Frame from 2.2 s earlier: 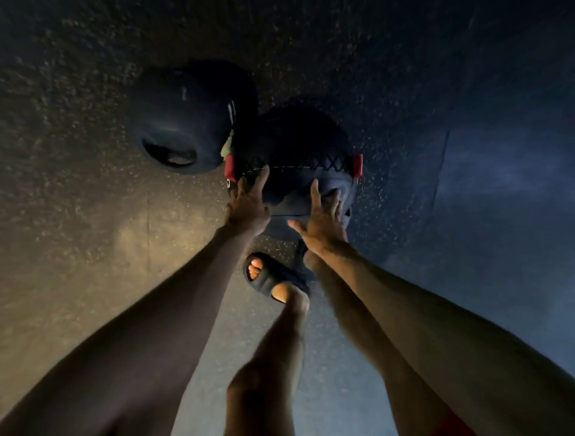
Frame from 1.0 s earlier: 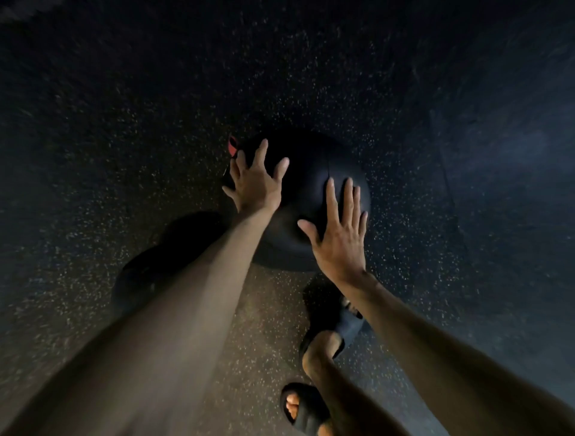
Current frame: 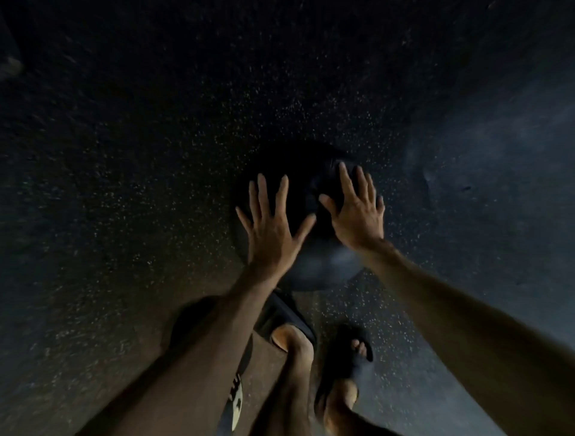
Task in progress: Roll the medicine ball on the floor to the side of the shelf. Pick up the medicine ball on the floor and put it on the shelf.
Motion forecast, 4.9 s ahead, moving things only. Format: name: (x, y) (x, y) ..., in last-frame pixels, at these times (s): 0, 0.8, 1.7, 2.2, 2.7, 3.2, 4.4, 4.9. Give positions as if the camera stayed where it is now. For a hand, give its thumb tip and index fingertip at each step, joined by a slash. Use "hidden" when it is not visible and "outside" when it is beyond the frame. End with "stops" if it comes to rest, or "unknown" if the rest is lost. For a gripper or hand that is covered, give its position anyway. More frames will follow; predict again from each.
large black wall ball with red tabs: (304, 216) (310, 57) outside outside outside outside outside hidden
left hand: (314, 217)/(283, 181) (277, 66)/(258, 63) outside outside outside outside (123, 243)/(127, 245) outside
right hand: (324, 190)/(346, 162) (315, 78)/(329, 62) outside outside outside outside (92, 126)/(105, 126) outside

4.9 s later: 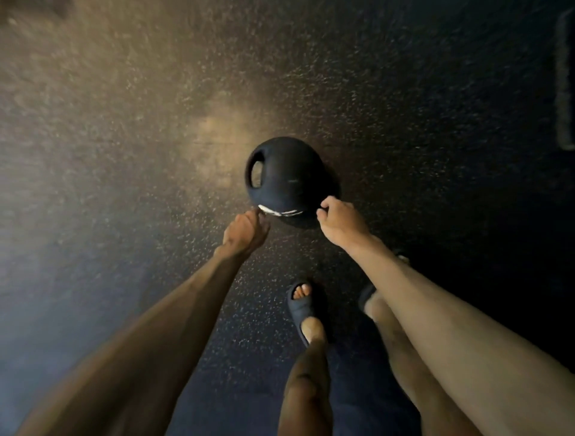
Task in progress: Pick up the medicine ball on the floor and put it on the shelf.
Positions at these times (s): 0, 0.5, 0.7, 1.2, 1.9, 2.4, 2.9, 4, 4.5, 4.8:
black medicine ball with two handles: (286, 177) (286, 189) (285, 195) (288, 203) (310, 197) (325, 199) (348, 189) (408, 189) (427, 204) (440, 205)
left hand: (266, 217)/(261, 218) (249, 176)/(247, 166) (260, 157)/(263, 142) (262, 162)/(291, 150) (287, 171)/(319, 159) (313, 173)/(329, 162) (381, 157)/(377, 144) (458, 163)/(478, 152) (527, 190)/(533, 182) (542, 185)/(553, 176)
right hand: (321, 208)/(322, 206) (276, 172)/(288, 156) (277, 173)/(296, 158) (278, 173)/(303, 172) (318, 180)/(319, 207) (333, 187)/(336, 213) (345, 174)/(368, 192) (460, 164)/(463, 199) (489, 173)/(501, 202) (543, 190)/(539, 214)

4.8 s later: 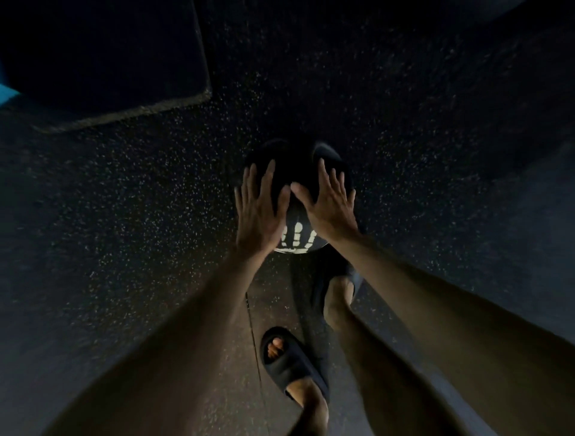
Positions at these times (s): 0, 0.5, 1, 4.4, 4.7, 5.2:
black medicine ball with two handles: (296, 196) (292, 111) (289, 32) hidden hidden hidden
left hand: (288, 188)/(269, 163) (289, 75)/(267, 61) outside unknown
right hand: (296, 185)/(323, 162) (305, 127)/(332, 89) outside unknown

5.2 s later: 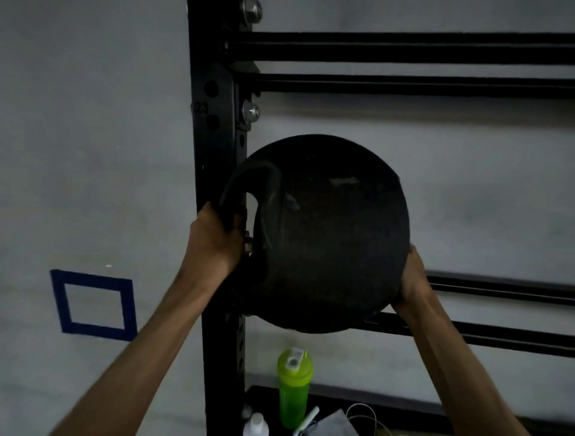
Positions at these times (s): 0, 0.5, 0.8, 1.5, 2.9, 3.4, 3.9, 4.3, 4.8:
black medicine ball with two handles: (316, 234) (312, 227) (302, 224) (300, 222) hidden hidden hidden hidden hidden
left hand: (233, 212)/(236, 222) (254, 208)/(240, 208) (248, 214)/(234, 225) (253, 220)/(231, 224) outside outside outside outside outside
right hand: (379, 245)/(370, 247) (368, 231)/(362, 232) (360, 228)/(353, 227) (366, 238)/(360, 236) outside outside outside outside outside

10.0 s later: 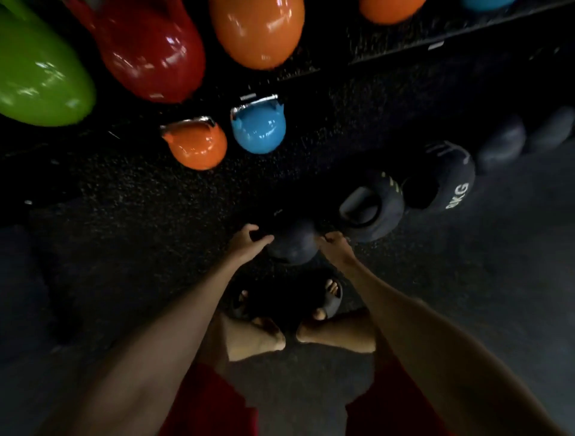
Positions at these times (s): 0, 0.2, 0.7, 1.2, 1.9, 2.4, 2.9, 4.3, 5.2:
small black textured medicine ball: (292, 236) (292, 236) (289, 238) (257, 256) hidden hidden hidden hidden hidden
left hand: (273, 235)/(258, 231) (274, 217)/(259, 217) (282, 217)/(269, 214) (216, 212)/(210, 209) unknown
right hand: (315, 239)/(322, 250) (321, 228)/(326, 237) (317, 228)/(314, 233) (314, 214)/(313, 215) unknown

